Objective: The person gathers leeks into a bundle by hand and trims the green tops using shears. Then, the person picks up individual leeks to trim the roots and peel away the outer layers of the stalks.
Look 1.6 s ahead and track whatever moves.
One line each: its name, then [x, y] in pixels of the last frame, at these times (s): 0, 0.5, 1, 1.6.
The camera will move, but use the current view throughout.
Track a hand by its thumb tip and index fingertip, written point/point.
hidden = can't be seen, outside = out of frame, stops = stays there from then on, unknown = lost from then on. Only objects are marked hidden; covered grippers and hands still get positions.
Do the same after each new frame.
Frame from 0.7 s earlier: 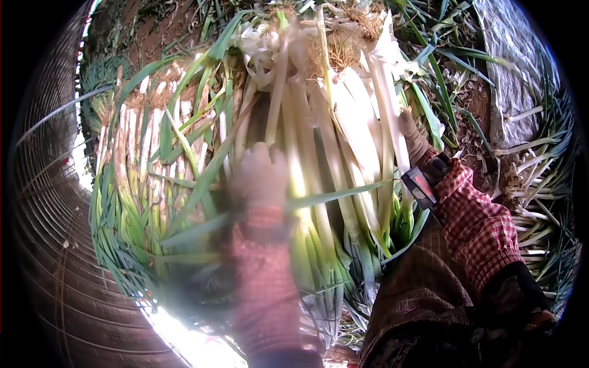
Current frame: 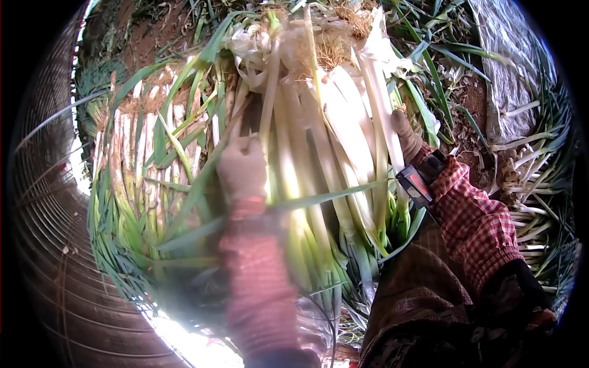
slender white leek with green top: [264, 140] [244, 162] [234, 166] [239, 159]
pale outer leek skin: hidden [230, 190] [212, 205] hidden
left hand: [255, 140]/[251, 142] [225, 197]/[229, 201] [183, 217]/[190, 214] [246, 172]/[236, 167]

